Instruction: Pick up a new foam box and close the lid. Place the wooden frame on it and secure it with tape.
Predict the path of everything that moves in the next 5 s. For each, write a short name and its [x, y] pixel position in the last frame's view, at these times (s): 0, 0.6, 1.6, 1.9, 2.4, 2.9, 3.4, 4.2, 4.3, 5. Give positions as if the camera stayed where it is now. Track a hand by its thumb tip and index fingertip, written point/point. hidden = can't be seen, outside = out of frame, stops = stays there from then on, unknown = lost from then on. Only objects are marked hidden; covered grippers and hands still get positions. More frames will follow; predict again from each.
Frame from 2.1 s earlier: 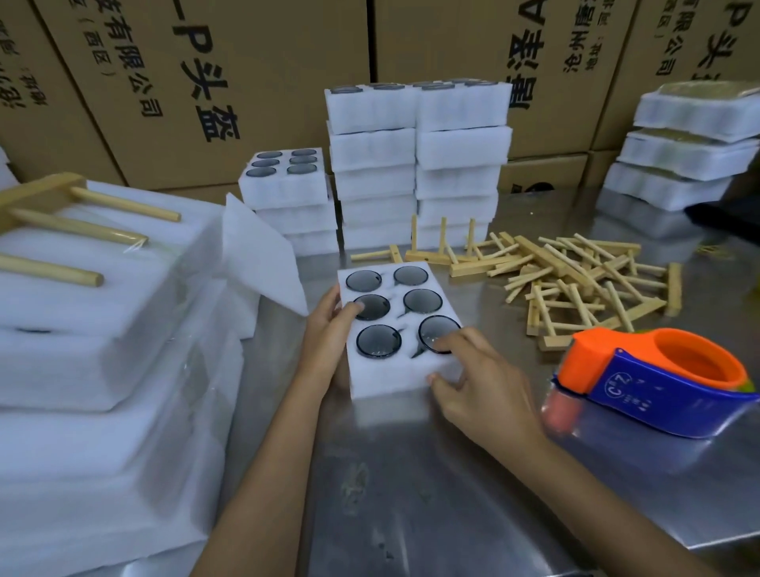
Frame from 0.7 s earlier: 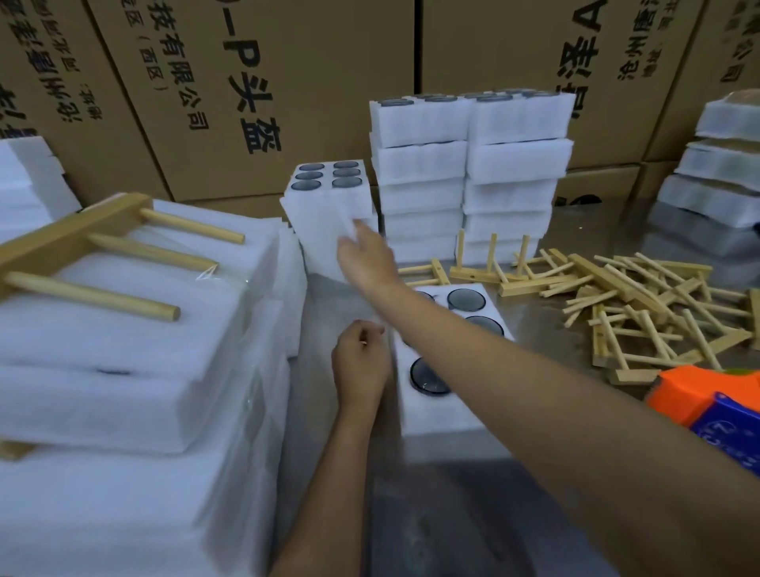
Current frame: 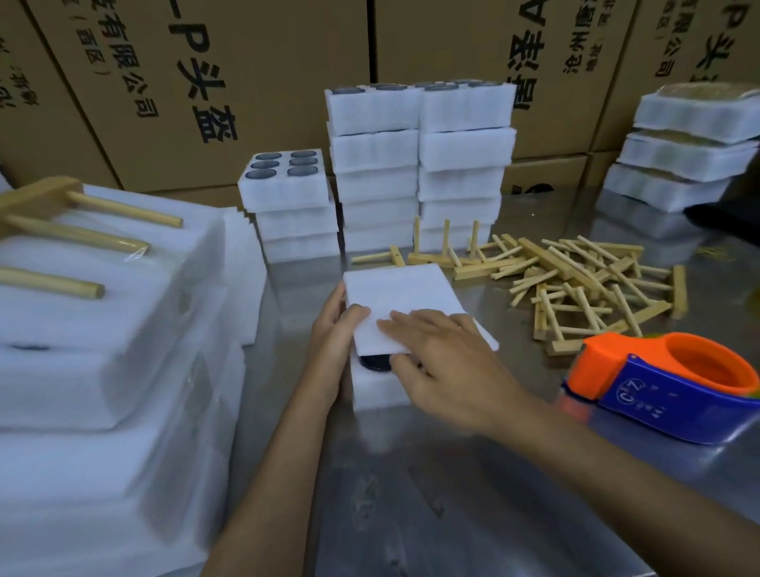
white foam box with six cups: [410, 351] [412, 350] [413, 349] [416, 350] [415, 349] [422, 368] [421, 376] stops
thin white foam lid sheet: [410, 305] [409, 321] [408, 318] [417, 323] [414, 321] [420, 340] [421, 349] [427, 351] stops
wooden frame with three pegs: hidden [475, 265] [403, 175] [405, 295] [394, 302] [400, 320] [441, 359] stops
orange and blue tape dispenser: [665, 383] [665, 383] [665, 383] [665, 383] [665, 383] [665, 383] [665, 383] [684, 387] [679, 370] [586, 304]
left hand: [366, 314]/[367, 286] [350, 297]/[355, 286] [362, 307]/[364, 292] [371, 295]/[371, 273] [362, 289]/[354, 280] [372, 309]/[379, 298] [370, 312]/[378, 300] [440, 280]/[450, 239] [532, 321]/[545, 267] [456, 283]/[470, 277]
right hand: [398, 350]/[379, 314] [446, 278]/[451, 278] [391, 166]/[401, 157] [374, 247]/[385, 241] [409, 237]/[421, 239] [416, 290]/[445, 282] [461, 284]/[463, 280] [702, 294]/[677, 347] [681, 258]/[655, 315] [576, 187]/[569, 260]

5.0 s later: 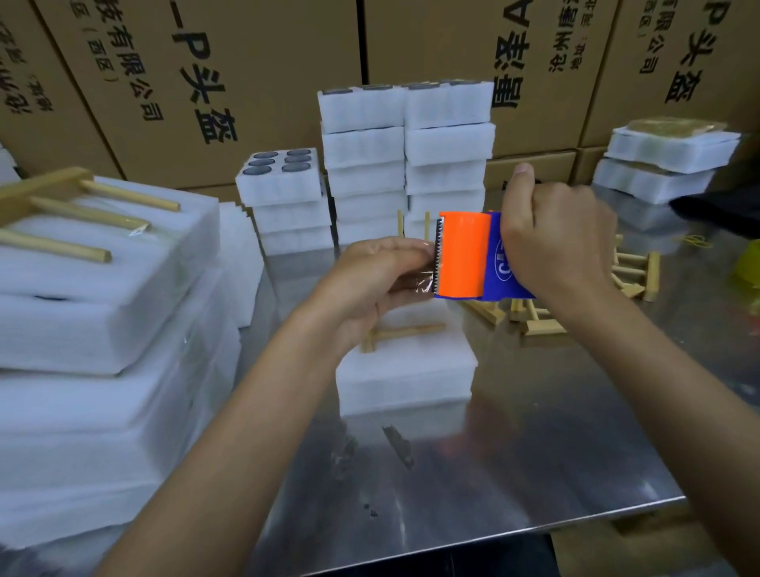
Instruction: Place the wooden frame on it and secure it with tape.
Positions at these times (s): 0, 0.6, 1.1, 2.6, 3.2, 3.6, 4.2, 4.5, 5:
wooden frame with three pegs: [389, 327] [389, 327] [389, 327] [404, 306] [380, 303] stops
orange and blue tape dispenser: [499, 255] [537, 265] [537, 267] [526, 288] [580, 298] [564, 303] [560, 305] [578, 343] [594, 345]
left hand: [423, 259]/[437, 254] [278, 236]/[285, 238] [299, 271]/[285, 271] [405, 273]/[396, 261] [454, 272]/[463, 265] [488, 290]/[491, 301] [494, 284]/[497, 295] [483, 273]/[500, 286] [475, 272]/[494, 279]
right hand: [523, 169]/[521, 236] [530, 194]/[548, 227] [505, 195]/[531, 227] [483, 234]/[507, 251] [543, 236]/[571, 263] [531, 242]/[557, 264] [536, 261]/[549, 267] [558, 283]/[584, 320] [481, 276]/[496, 252]

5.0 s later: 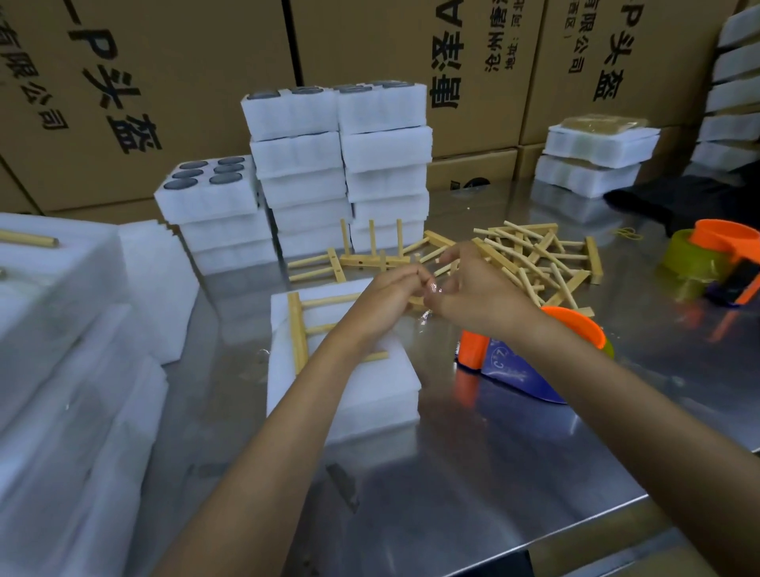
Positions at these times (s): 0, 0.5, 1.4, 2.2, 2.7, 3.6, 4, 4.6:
white foam box with six cups: [342, 372] [342, 372] [341, 378] [300, 342] [293, 327] [292, 344] [295, 392] [318, 436]
thin white foam lid sheet: [340, 346] [340, 346] [336, 350] [296, 328] [288, 310] [287, 321] [289, 365] [314, 415]
wooden frame with three pegs: [315, 330] [315, 330] [315, 330] [281, 313] [270, 293] [291, 297] [274, 345] [293, 392]
left hand: [416, 286]/[434, 294] [372, 258]/[386, 229] [269, 343]/[287, 345] [246, 313]/[274, 329] [224, 312]/[269, 303] [223, 324]/[269, 315] [222, 326]/[251, 316] [267, 337]/[267, 322]
right hand: [421, 291]/[435, 264] [430, 306]/[423, 306] [408, 340]/[396, 343] [368, 322]/[362, 321] [360, 301]/[344, 291] [328, 322]/[319, 332] [323, 347]/[328, 370] [339, 375]/[339, 401]

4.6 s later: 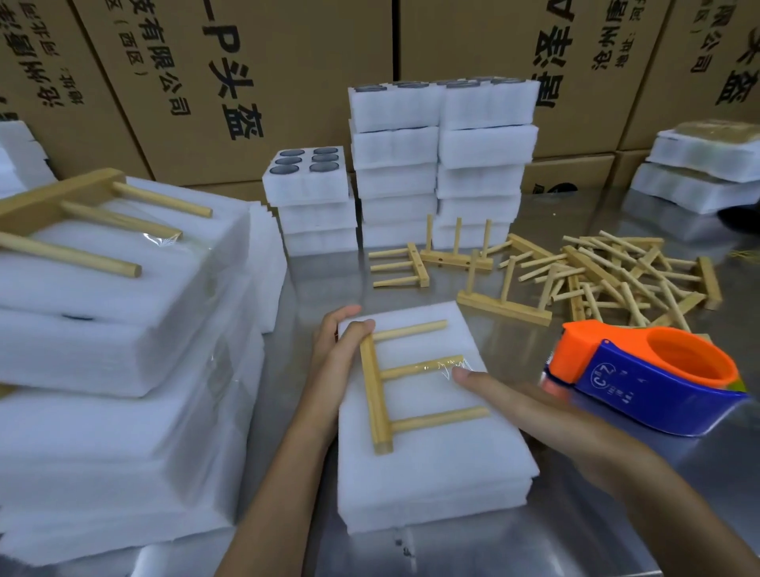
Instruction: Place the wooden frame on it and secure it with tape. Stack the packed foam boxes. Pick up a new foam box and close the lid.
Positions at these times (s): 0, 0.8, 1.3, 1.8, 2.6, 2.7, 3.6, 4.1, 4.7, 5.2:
white foam box with six cups: [427, 422] [630, 187] [557, 192] [556, 213] stops
thin white foam lid sheet: [427, 401] [633, 157] [555, 175] [555, 199] stops
wooden frame with three pegs: [400, 376] [610, 152] [539, 175] [543, 192] stops
white foam box with six cups: [306, 175] [306, 175] [306, 175] [306, 175] [306, 175] [306, 175] [331, 143] [395, 343] [387, 355] [387, 355]
left hand: [370, 320]/[366, 306] [415, 281]/[410, 276] [412, 270]/[406, 265] [412, 267]/[407, 262] [372, 286]/[382, 276] [370, 278]/[378, 271] [343, 280]/[354, 273] [295, 296]/[318, 290] [332, 295]/[346, 291] [323, 299]/[326, 300]
right hand: [454, 365]/[440, 392] [661, 140]/[656, 156] [565, 165]/[565, 176] [562, 191]/[575, 194] [320, 249]/[319, 233] [310, 225]/[306, 198] [352, 167]/[355, 141] [431, 400]/[419, 376] [254, 231]/[251, 204] [245, 233]/[259, 231]

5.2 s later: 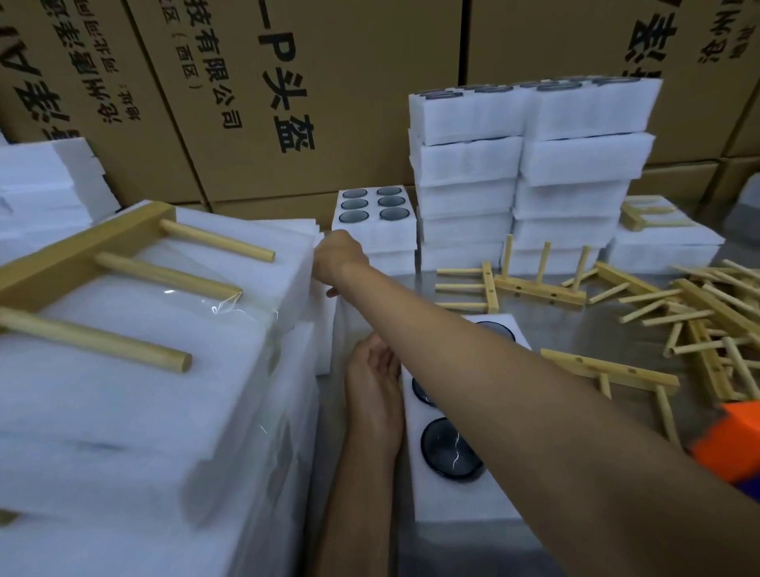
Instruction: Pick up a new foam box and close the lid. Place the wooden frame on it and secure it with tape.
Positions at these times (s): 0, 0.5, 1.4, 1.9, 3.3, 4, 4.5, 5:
white foam box with six cups: [465, 422] [465, 422] [491, 437] [495, 435] [512, 439] [502, 436] [570, 464] [580, 470]
thin white foam lid sheet: [311, 280] [288, 188] [487, 391] [494, 394] [513, 401] [497, 399] [565, 424] [569, 425]
wooden frame with three pegs: [608, 378] [608, 378] [608, 378] [615, 289] [480, 361] [465, 364] [522, 379] [526, 381]
left hand: [387, 341]/[396, 349] [379, 338]/[391, 329] [429, 349]/[417, 318] [432, 346]/[417, 313] [463, 351]/[454, 332] [410, 339]/[447, 344] [455, 354]/[469, 343] [462, 359]/[480, 340]
right hand: [299, 262]/[313, 257] [311, 222]/[320, 219] [589, 367]/[574, 339] [630, 291]/[640, 259] [535, 350]/[515, 324] [533, 341]/[506, 324] [600, 354]/[559, 355] [603, 360]/[574, 351]

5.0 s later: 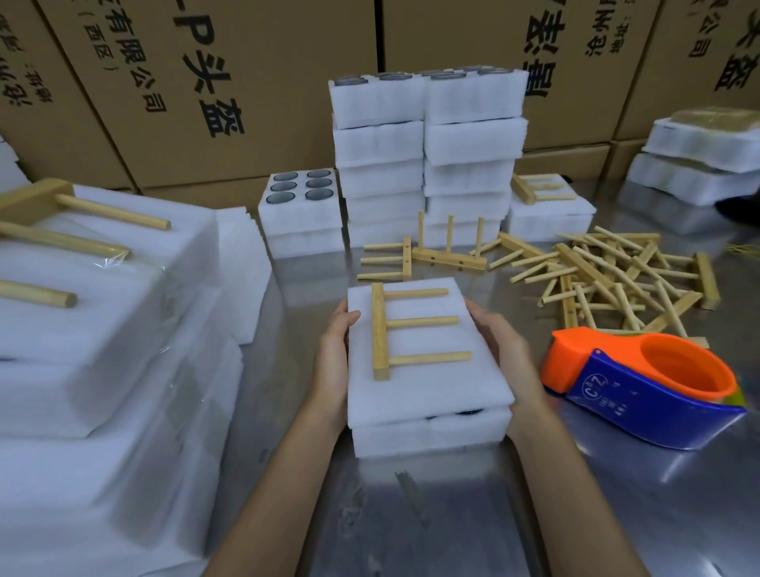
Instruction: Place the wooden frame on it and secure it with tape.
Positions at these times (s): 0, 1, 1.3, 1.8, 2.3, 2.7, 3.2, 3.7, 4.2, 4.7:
orange and blue tape dispenser: [644, 385] [638, 324] [562, 287] [530, 291] [548, 347] [543, 345] [544, 345] [544, 303] [572, 281] [562, 299]
white foam box with six cups: [427, 383] [438, 404] stops
thin white foam lid sheet: [424, 352] [445, 377] stops
left hand: [360, 314]/[379, 299] [332, 287]/[343, 265] [532, 306]/[534, 275] [453, 291]/[483, 299] [496, 317]/[498, 323] [490, 306]/[488, 314] [487, 308]/[490, 316] [455, 258]/[457, 259] [317, 278]/[315, 288] [275, 292]/[273, 318]
right hand: [467, 306]/[450, 302] [729, 259]/[699, 290] [631, 189]/[617, 241] [564, 192]/[563, 251] [535, 271]/[525, 296] [540, 263]/[545, 311] [555, 406]/[537, 299] [564, 345]/[554, 247] [591, 303]/[560, 225] [573, 317]/[543, 242]

